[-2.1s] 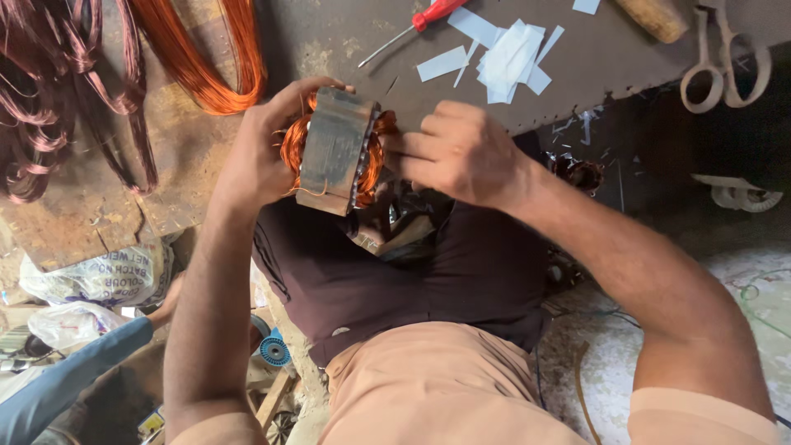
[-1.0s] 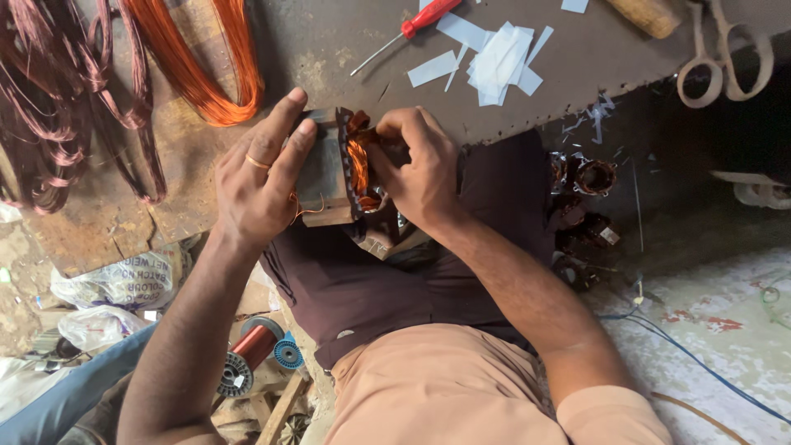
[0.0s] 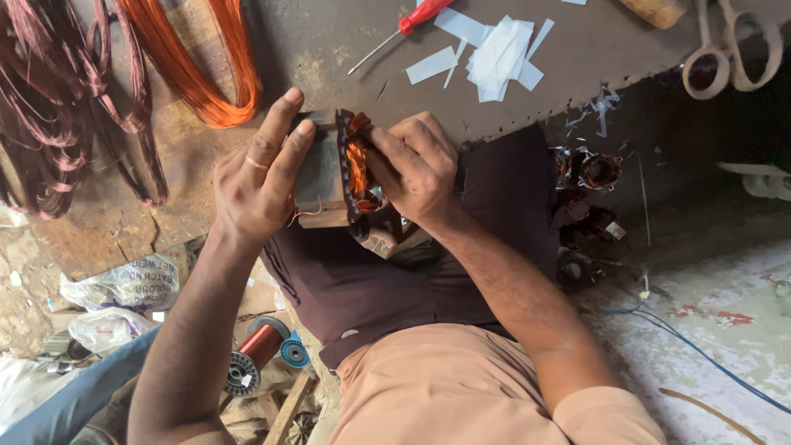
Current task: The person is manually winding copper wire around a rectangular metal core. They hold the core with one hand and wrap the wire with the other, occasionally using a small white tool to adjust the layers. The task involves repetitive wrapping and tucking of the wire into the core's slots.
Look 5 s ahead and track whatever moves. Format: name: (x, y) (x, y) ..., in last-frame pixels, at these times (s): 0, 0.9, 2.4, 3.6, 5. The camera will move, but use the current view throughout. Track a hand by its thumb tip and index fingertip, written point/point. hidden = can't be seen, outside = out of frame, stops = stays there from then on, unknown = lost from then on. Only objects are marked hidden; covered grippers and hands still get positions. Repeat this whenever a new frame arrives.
metal stator core with copper windings: (323, 169) (318, 175) (319, 173) (335, 157) (342, 150)
left hand: (286, 143)/(306, 119) (286, 151)/(293, 89) (313, 148)/(308, 114) (334, 186)/(329, 54) (330, 128)/(328, 150)
right hand: (359, 138)/(364, 120) (356, 150)/(356, 98) (364, 141)/(382, 134) (404, 165)/(404, 134) (383, 165)/(393, 158)

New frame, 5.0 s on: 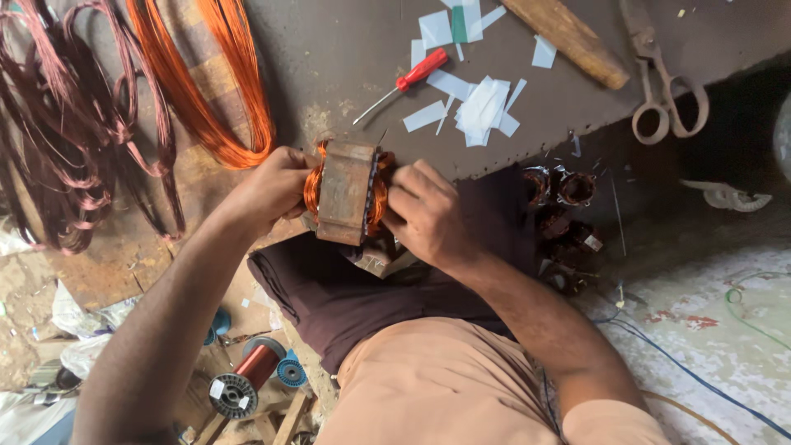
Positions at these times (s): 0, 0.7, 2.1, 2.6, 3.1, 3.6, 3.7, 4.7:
left hand: (333, 172)/(332, 192) (332, 177)/(339, 187) (333, 182)/(339, 188) (343, 178)/(343, 185) (330, 180)/(336, 180) (341, 172)/(342, 151) (340, 176)/(344, 158) (329, 179)/(336, 163)
right hand: (384, 207)/(393, 202) (387, 209)/(379, 181) (411, 206)/(392, 179) (402, 221)/(393, 200) (411, 231)/(400, 220) (384, 194)/(384, 182) (384, 195)/(381, 178) (385, 190)/(387, 175)

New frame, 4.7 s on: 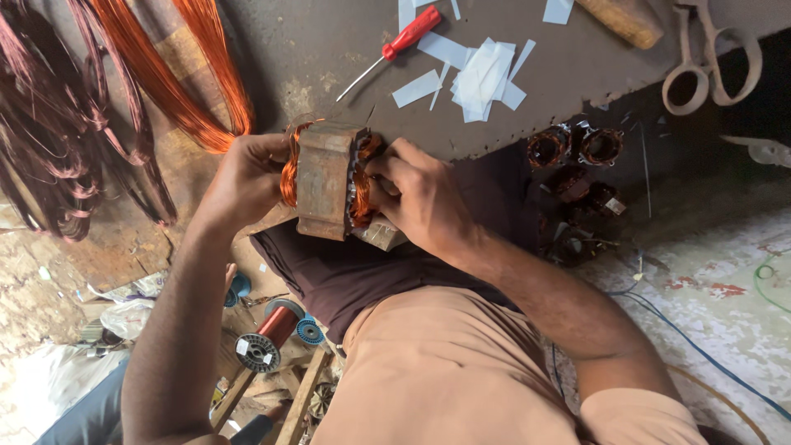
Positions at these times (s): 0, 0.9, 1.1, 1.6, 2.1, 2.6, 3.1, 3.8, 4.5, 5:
left hand: (315, 173)/(322, 154) (312, 168)/(316, 148) (313, 174)/(320, 159) (312, 172)/(316, 151) (306, 172)/(308, 148) (306, 163)/(305, 145) (311, 162)/(311, 131) (315, 155)/(315, 134) (310, 159)/(321, 176) (314, 179)/(326, 159)
right hand: (373, 187)/(375, 170) (373, 188)/(374, 172) (373, 187)/(375, 172) (374, 185)/(375, 172) (373, 182)/(376, 175) (376, 219)/(367, 204) (378, 225)/(368, 201) (367, 211)/(367, 196) (397, 187)/(394, 186) (383, 176)/(399, 173)

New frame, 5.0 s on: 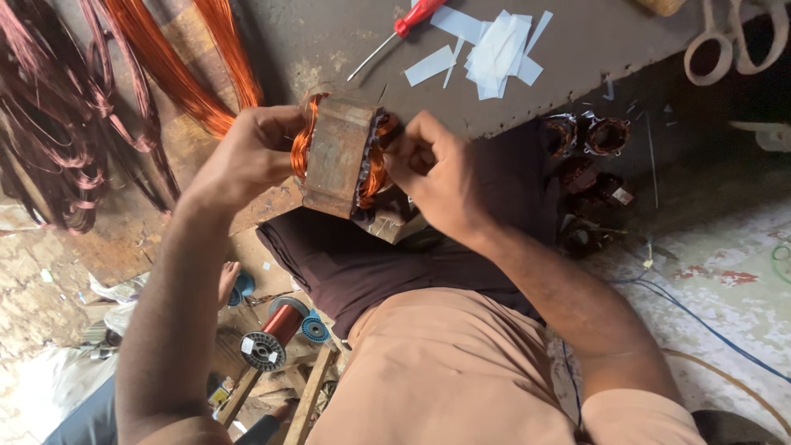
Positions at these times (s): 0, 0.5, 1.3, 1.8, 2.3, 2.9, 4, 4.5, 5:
metal stator core with copper windings: (339, 156) (329, 154) (325, 158) (320, 156) (326, 156) (329, 158) (322, 154) stops
small white insulation strip: hidden hidden hidden hidden hidden hidden (411, 229) (403, 246) (382, 166)
left hand: (313, 160)/(326, 141) (312, 150)/(314, 125) (310, 135)/(310, 126) (313, 138)/(313, 125) (318, 141)/(323, 108) (328, 142)/(330, 105) (392, 231)/(398, 213) (395, 246)/(392, 236) (205, 182)/(211, 186)
right hand: (382, 156)/(398, 152) (369, 182)/(393, 174) (378, 173)/(379, 161) (378, 193)/(371, 184) (378, 201)/(370, 190) (371, 196)/(372, 186) (415, 241)/(412, 217) (411, 249)/(413, 237) (389, 176)/(396, 170)

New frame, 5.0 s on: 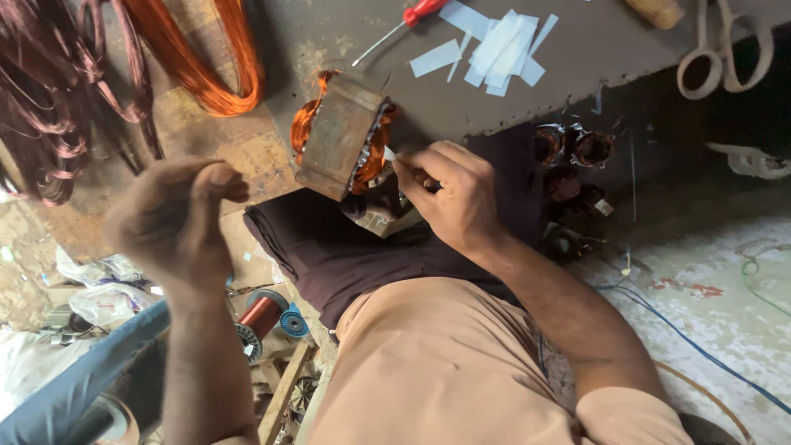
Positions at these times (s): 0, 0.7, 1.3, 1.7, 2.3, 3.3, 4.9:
metal stator core with copper windings: (339, 136) (338, 142) (333, 141) (339, 143) (345, 140) (342, 142) (354, 150)
left hand: (211, 159)/(216, 164) (281, 122)/(281, 124) (319, 126)/(320, 106) (311, 131)/(327, 110) (308, 131)/(329, 106) (311, 127)/(319, 108) (385, 130)/(348, 102)
right hand: (398, 165)/(406, 159) (385, 163)/(392, 157) (382, 163)/(392, 160) (381, 170)/(385, 161) (375, 170)/(386, 170) (382, 167)/(375, 171) (360, 201)/(355, 189)

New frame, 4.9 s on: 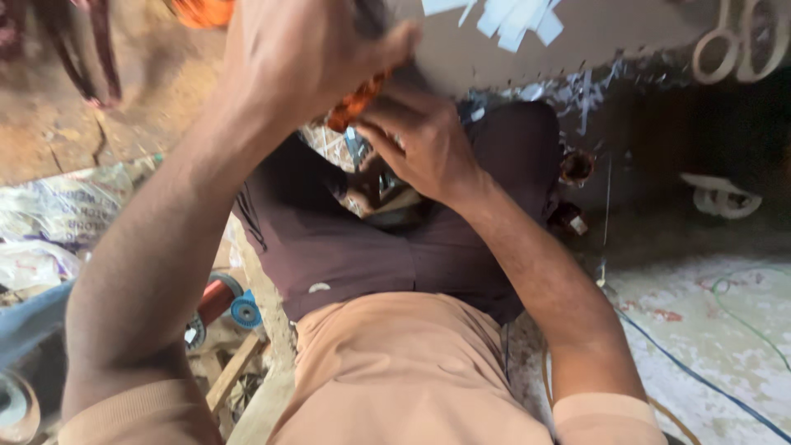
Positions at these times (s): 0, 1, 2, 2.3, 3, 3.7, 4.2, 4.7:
metal stator core with copper windings: (361, 64) (343, 62) (307, 83) (272, 85) (303, 81) (311, 77) stops
left hand: (405, 37)/outside (386, 84)/(371, 13) (344, 114)/outside (310, 121)/(289, 20) (356, 110)/(351, 32) (368, 108)/(360, 27) (364, 110)/(359, 24) (356, 109)/(351, 19)
right hand: (356, 132)/(354, 113) (337, 142)/(326, 128) (400, 96)/(396, 50) (358, 169)/(355, 144) (342, 158)/(337, 142) (328, 142)/(332, 125) (335, 146)/(311, 136) (355, 150)/(337, 134)

